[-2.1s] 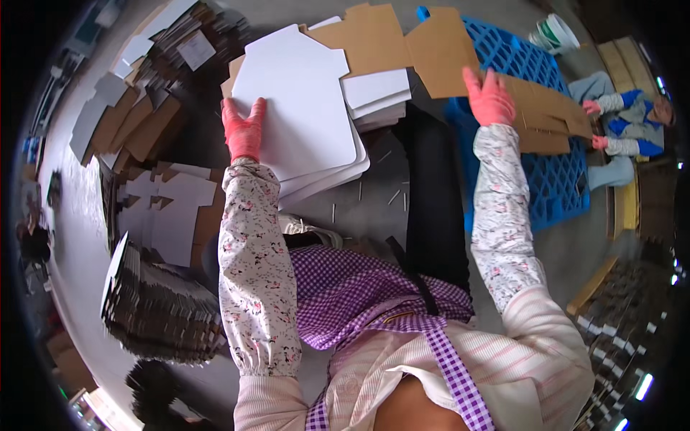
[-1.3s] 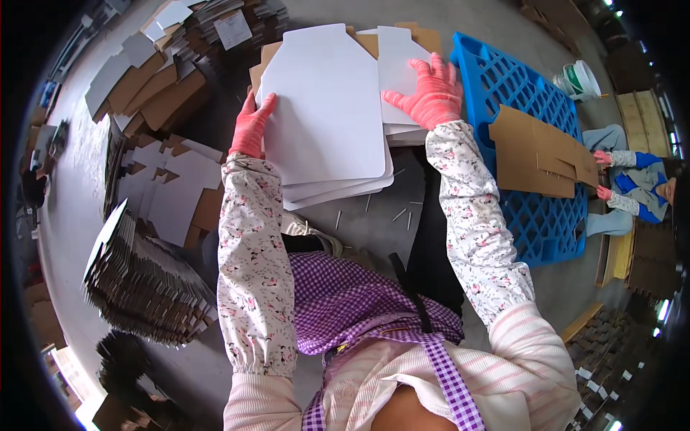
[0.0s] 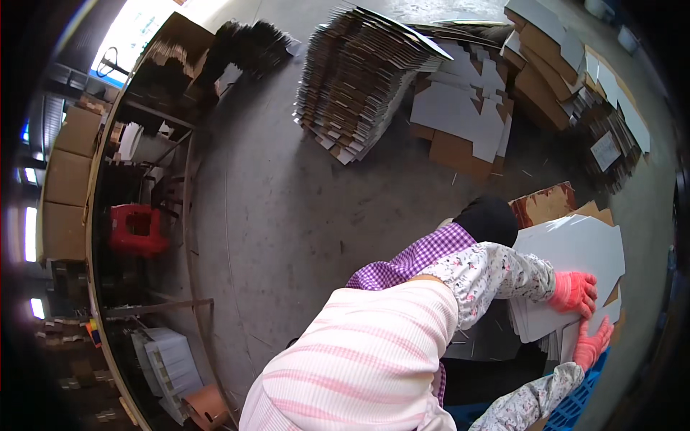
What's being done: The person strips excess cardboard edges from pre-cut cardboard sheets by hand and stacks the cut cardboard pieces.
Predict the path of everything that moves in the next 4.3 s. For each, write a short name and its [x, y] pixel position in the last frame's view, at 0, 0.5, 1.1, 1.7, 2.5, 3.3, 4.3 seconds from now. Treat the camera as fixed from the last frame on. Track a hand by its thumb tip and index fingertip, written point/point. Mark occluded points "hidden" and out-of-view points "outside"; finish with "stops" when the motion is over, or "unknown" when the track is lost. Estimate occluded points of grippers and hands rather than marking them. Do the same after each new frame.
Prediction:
white and brown die-cut cardboard sheet: [577, 269] [588, 280] [588, 280] [588, 280] [588, 280] [588, 280] hidden
white and brown die-cut cardboard sheet: outside outside outside outside outside outside [583, 300]
left hand: [579, 314]/[588, 319] [582, 306]/[591, 309] [585, 322]/[594, 327] [577, 296]/[589, 307] [578, 287]/[592, 297] [584, 291]/[593, 299] [589, 236]/[584, 197]
right hand: [591, 324]/[611, 319] [494, 130]/[487, 78] [513, 218]/[520, 197] [504, 182]/[504, 176] [539, 247]/[532, 241] [518, 422]/[517, 422] [556, 322]/[574, 327]

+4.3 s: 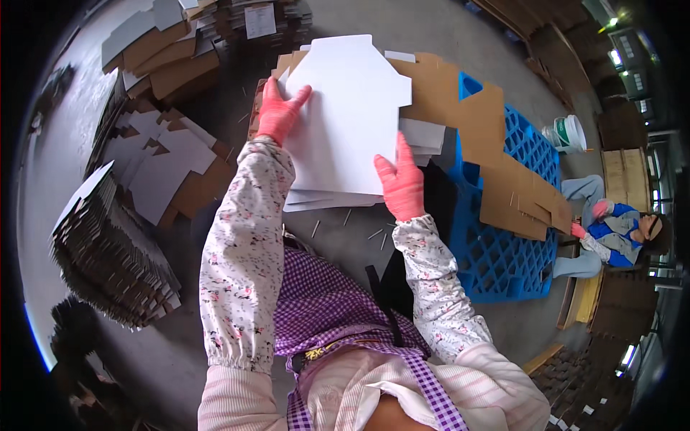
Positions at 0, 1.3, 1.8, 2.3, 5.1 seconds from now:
white and brown die-cut cardboard sheet: [379, 110] [348, 115] [352, 116] [350, 120] [300, 98]
white and brown die-cut cardboard sheet: [521, 199] [521, 199] [521, 199] [521, 199] [418, 100]
left hand: [311, 87]/[275, 77] [286, 98]/[270, 81] [360, 85]/[372, 68] [359, 87]/[378, 76] [328, 66]/[344, 66]
right hand: [381, 158]/[400, 134] [396, 105]/[427, 82] [396, 135]/[423, 92] [397, 150]/[418, 94] [490, 148]/[502, 122]

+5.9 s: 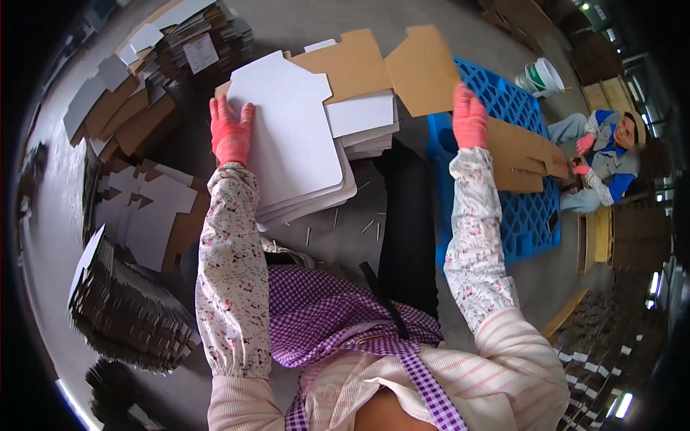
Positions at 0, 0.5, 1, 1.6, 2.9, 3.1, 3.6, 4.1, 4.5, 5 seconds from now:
white and brown die-cut cardboard sheet: [321, 111] [303, 116] [307, 121] [302, 127] stops
left hand: [253, 104]/[223, 95] [252, 107]/[229, 96] [259, 109]/[240, 97] [264, 104]/[243, 96] [267, 110]/[245, 100] [268, 108]/[245, 95] [265, 111]/[243, 99] [264, 108]/[244, 94] [264, 107]/[244, 95] [253, 107]/[244, 101]
right hand: [454, 87]/[458, 93] [328, 127]/[350, 82] [338, 123]/[362, 80] [333, 59]/[356, 31] [332, 48]/[339, 25] [330, 49]/[340, 26] [329, 73]/[335, 39] [333, 59]/[335, 31] [334, 57]/[337, 31] [337, 47]/[346, 26]

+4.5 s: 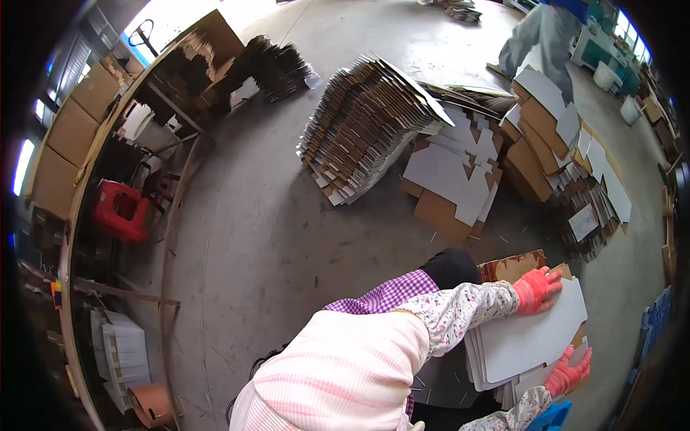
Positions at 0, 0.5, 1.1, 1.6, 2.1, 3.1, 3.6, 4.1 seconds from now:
left hand: [550, 305]/[561, 285] [553, 298]/[558, 289] [547, 300]/[556, 283] [545, 301]/[554, 297] [556, 351]/[564, 349] [557, 355]/[565, 354] [558, 357]/[566, 355] [567, 338]/[574, 343]

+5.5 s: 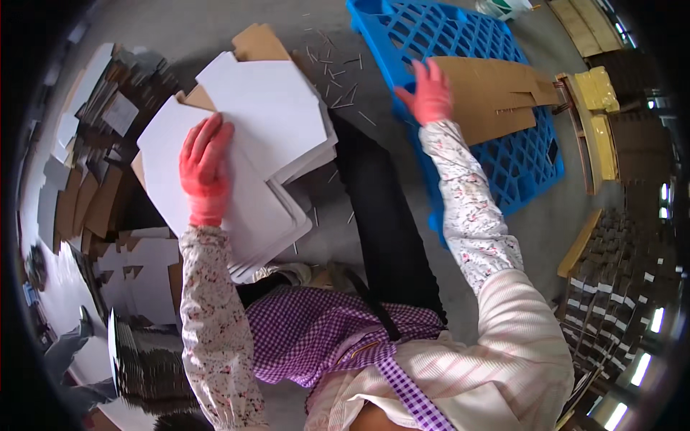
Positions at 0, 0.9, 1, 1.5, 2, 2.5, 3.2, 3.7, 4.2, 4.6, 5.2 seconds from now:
white and brown die-cut cardboard sheet: [487, 97] [286, 170] [219, 180] [238, 144] [243, 150] [235, 155] [198, 174] [198, 174] hidden hidden hidden
white and brown die-cut cardboard sheet: hidden [484, 128] [484, 128] [484, 128] [484, 128] [484, 128] [470, 81] [238, 178] [212, 167] [205, 191] [227, 169]
left hand: [220, 151]/[231, 127] [209, 146]/[208, 125] [180, 152]/[174, 135] [180, 169]/[154, 176] [182, 171]/[155, 170] [239, 163]/[244, 136] [235, 170]/[239, 139] [230, 171]/[228, 148] [178, 162]/[158, 168] [180, 171]/[153, 174] [184, 168]/[156, 165]
right hand: [398, 92]/[419, 64] [469, 154]/[471, 90] [330, 192]/[337, 124] [378, 85]/[408, 58] [275, 157]/[278, 98] [289, 150]/[293, 97] [499, 106]/[499, 101] [398, 186]/[406, 121] [287, 190]/[285, 150] [306, 119]/[316, 85] [270, 144]/[275, 86]

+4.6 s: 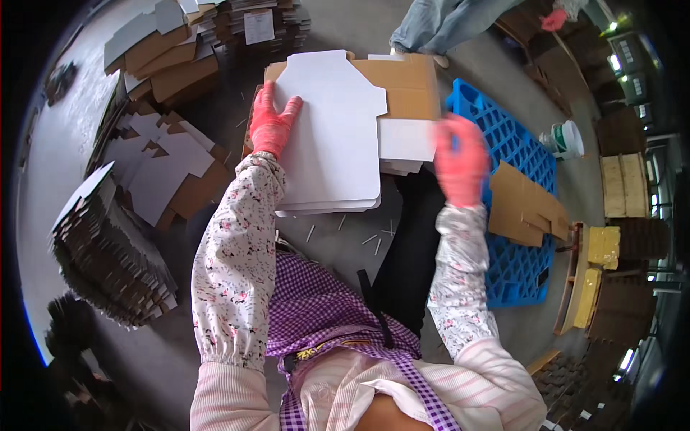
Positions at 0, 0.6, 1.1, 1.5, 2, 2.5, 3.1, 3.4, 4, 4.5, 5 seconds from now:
white and brown die-cut cardboard sheet: [525, 205] [525, 205] [525, 205] [525, 205] [525, 205] [523, 204] [540, 167] [387, 114] [372, 112] [352, 124] [356, 112]
left hand: [301, 99]/[271, 84] [307, 100]/[288, 79] [357, 79]/[367, 65] [354, 83]/[367, 68] [355, 103]/[374, 90] [360, 118]/[379, 109] [351, 114]/[375, 104] [318, 84]/[321, 70] [307, 87]/[270, 76] [303, 92]/[274, 78] [361, 121]/[378, 106]
right hand: [439, 133]/[451, 119] [384, 134]/[414, 102] [377, 83]/[407, 60] [383, 76]/[405, 53] [381, 83]/[402, 62] [473, 195]/[500, 186] [578, 220]/[582, 212] [460, 194]/[477, 163] [504, 147]/[512, 145] [383, 135]/[415, 102] [422, 147]/[447, 125]

